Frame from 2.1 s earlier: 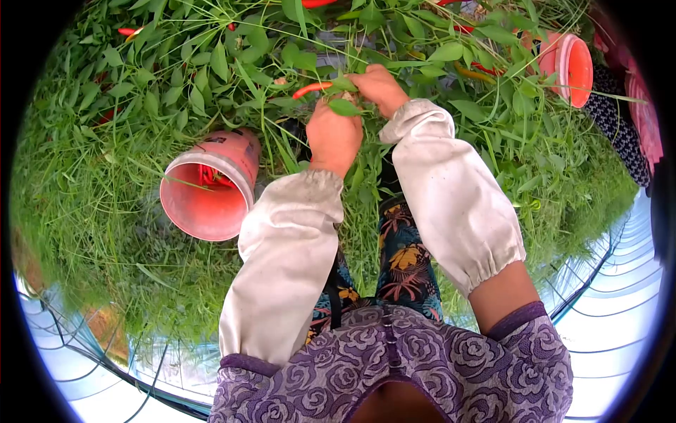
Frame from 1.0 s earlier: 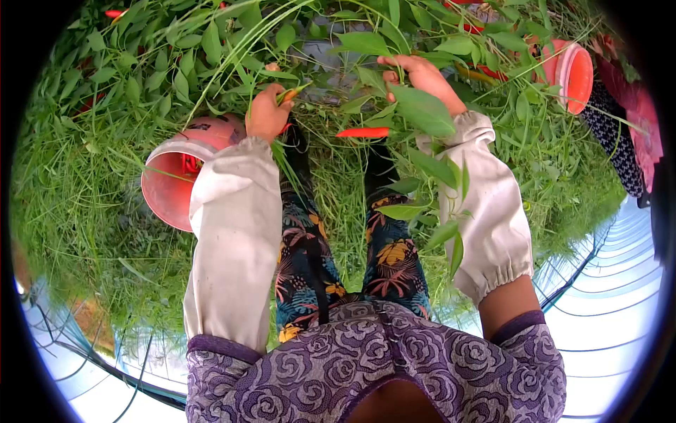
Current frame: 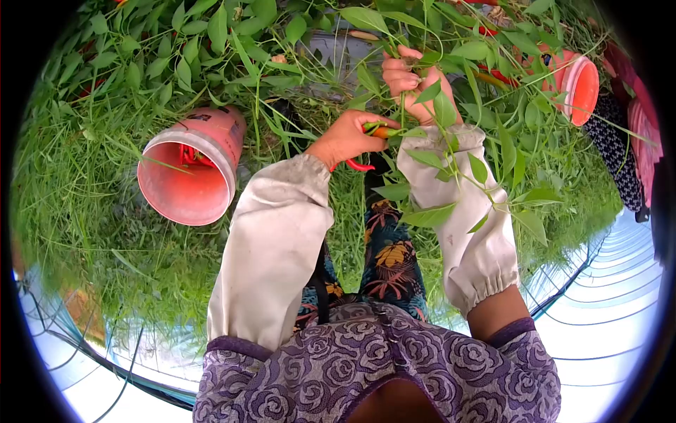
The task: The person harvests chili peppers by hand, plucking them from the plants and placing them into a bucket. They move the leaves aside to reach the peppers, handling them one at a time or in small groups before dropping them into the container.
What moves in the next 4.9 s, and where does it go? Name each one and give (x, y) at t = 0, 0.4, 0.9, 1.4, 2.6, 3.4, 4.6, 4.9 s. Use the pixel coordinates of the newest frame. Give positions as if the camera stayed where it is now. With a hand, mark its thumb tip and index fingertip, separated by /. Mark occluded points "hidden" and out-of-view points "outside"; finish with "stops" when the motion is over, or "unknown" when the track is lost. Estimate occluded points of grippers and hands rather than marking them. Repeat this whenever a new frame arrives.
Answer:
bunch of red and orange chili peppers: (372, 140) (343, 207) (179, 203) hidden hidden hidden hidden hidden
bunch of red chili peppers: hidden hidden hidden hidden (248, 110) (252, 134) (257, 113) (258, 108)
left hand: (387, 142)/(394, 125) (352, 190)/(348, 183) (174, 195)/(167, 196) (232, 210)/(233, 204) (252, 123)/(243, 108) (268, 144)/(233, 113) (259, 44)/(256, 45) (253, 66)/(249, 71)
right hand: (407, 45)/(397, 47) (394, 54)/(386, 59) (348, 74)/(358, 50) (233, 81)/(240, 67) (239, 65)/(239, 68) (247, 57)/(244, 62) (271, 58)/(269, 60) (272, 67)/(274, 55)

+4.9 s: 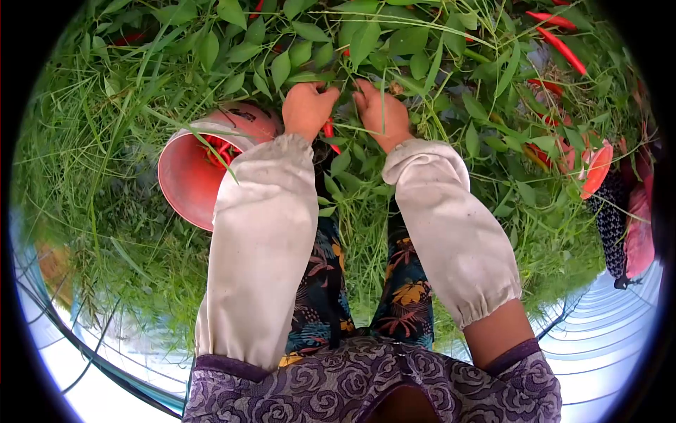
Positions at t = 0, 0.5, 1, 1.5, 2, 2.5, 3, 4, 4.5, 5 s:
bunch of red chili peppers: (328, 131) (292, 138) (292, 118) (292, 94) (293, 68) (278, 177) (209, 194) hidden hidden hidden
bunch of red chili peppers: hidden hidden (462, 31) (462, 31) (462, 31) (462, 31) (445, 44) (479, 209) (522, 234) (538, 227)
left hand: (337, 85)/(326, 87) (270, 118)/(273, 112) (355, 73)/(350, 73) (336, 37)/(324, 36) (321, 58)/(308, 50) (271, 152)/(268, 145) (200, 199)/(188, 196) (447, 148)/(412, 128) (528, 202)/(525, 197) (542, 202)/(539, 199)
right hand: (355, 93)/(357, 80) (358, 115)/(363, 93) (356, 132)/(364, 107) (358, 135)/(363, 119) (360, 138)/(369, 117) (472, 59)/(466, 54) (437, 63)/(445, 50) (460, 228)/(468, 204) (597, 175)/(592, 173) (549, 183)/(546, 183)

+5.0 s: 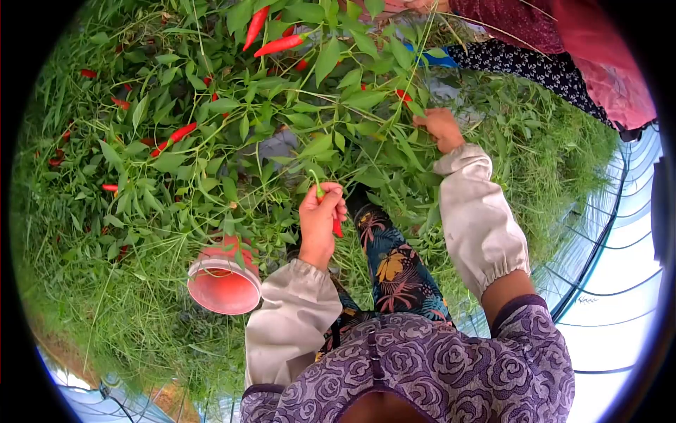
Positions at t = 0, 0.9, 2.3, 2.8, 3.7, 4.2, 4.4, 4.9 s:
bunch of red chili peppers: (333, 217) (297, 236) (292, 227) (292, 239) (358, 177) (330, 193) (309, 197) (264, 183)
left hand: (338, 187)/(338, 184) (299, 213)/(296, 213) (303, 217)/(299, 206) (309, 228)/(302, 223) (382, 180)/(380, 168) (354, 192)/(349, 179) (332, 196)/(327, 177) (286, 171)/(277, 145)
right hand: (414, 116)/(416, 116) (337, 90)/(330, 84) (328, 213)/(313, 186) (359, 51)/(369, 42) (373, 119)/(370, 119) (350, 98)/(352, 98) (341, 112)/(359, 109) (354, 114)/(351, 101)

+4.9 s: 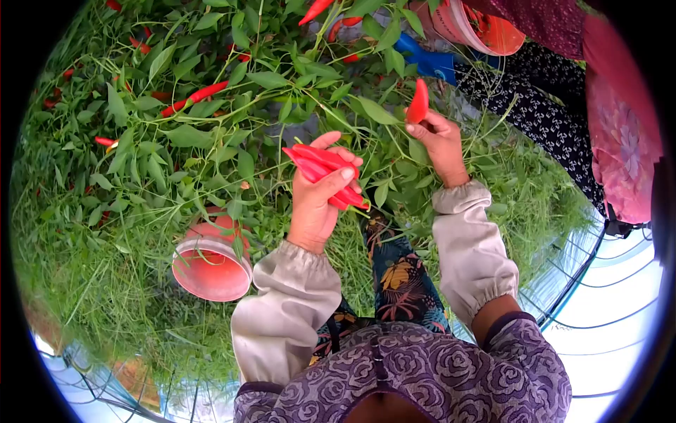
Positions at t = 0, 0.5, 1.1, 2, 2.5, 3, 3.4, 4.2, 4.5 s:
bunch of red chili peppers: (325, 174) (409, 225) (406, 172) (316, 213) (248, 268) (193, 323) (204, 310) hidden hidden
left hand: (352, 167)/(338, 134) (417, 221)/(417, 209) (402, 191)/(390, 125) (336, 213)/(328, 190) (278, 270)/(261, 238) (181, 329)/(178, 316) (189, 317)/(183, 298) (225, 275)/(224, 267) (244, 270)/(240, 261)
right hand: (411, 122)/(410, 107) (392, 154)/(388, 137) (398, 141)/(389, 126) (408, 56)/(404, 60) (239, 271)/(235, 261) (205, 150)/(211, 133) (227, 314)/(220, 281) (208, 131)/(218, 122) (234, 160)/(231, 148)

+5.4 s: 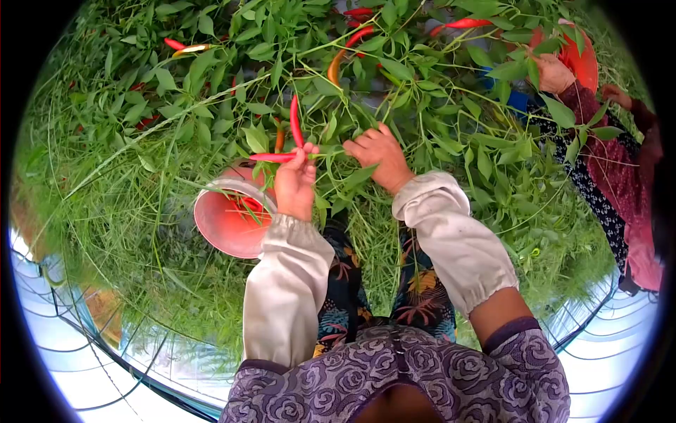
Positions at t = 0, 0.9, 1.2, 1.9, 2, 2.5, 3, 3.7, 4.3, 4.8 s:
bunch of red and orange chili peppers: (275, 158) (274, 157) (331, 160) (318, 187) (333, 189) (248, 201) (241, 208) hidden hidden hidden
left hand: (301, 144)/(301, 142) (297, 160)/(300, 171) (343, 166)/(336, 178) (336, 188)/(344, 190) (349, 193)/(357, 192) (252, 198)/(253, 184) (253, 217)/(252, 214) (317, 147)/(316, 134) (369, 147)/(369, 128) (375, 140)/(366, 133)
right hand: (353, 152)/(350, 144) (360, 193)/(355, 183) (370, 196)/(361, 187) (400, 201)/(389, 193) (401, 202)/(390, 194) (423, 200)/(410, 191) (368, 147)/(354, 135) (339, 85)/(346, 73) (401, 129)/(394, 114) (468, 95)/(465, 86)

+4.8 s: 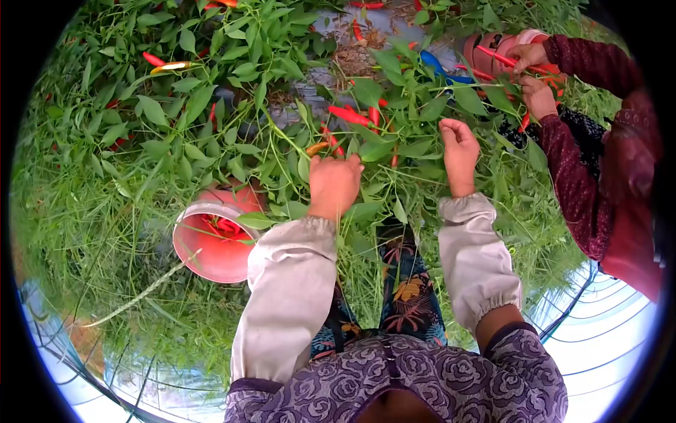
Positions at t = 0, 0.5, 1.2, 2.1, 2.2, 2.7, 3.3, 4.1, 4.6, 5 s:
bunch of red chili peppers: hidden hidden hidden (501, 221) (507, 228) (430, 197) (378, 110) (428, 149) (381, 138) (448, 208)
left hand: (359, 170)/(350, 163) (366, 177)/(357, 162) (374, 199)/(374, 171) (368, 204)/(374, 180) (370, 204)/(376, 180) (369, 205)/(374, 185) (368, 213)/(372, 193) (365, 202)/(364, 183) (359, 203)/(361, 185) (366, 205)/(367, 187)
right hand: (446, 126)/(443, 117) (429, 156)/(426, 136) (444, 126)/(441, 119) (479, 214)/(484, 214) (480, 215)/(481, 213) (402, 196)/(403, 188) (370, 130)/(383, 128) (401, 162)/(411, 155) (373, 149)/(382, 140) (431, 196)/(439, 191)

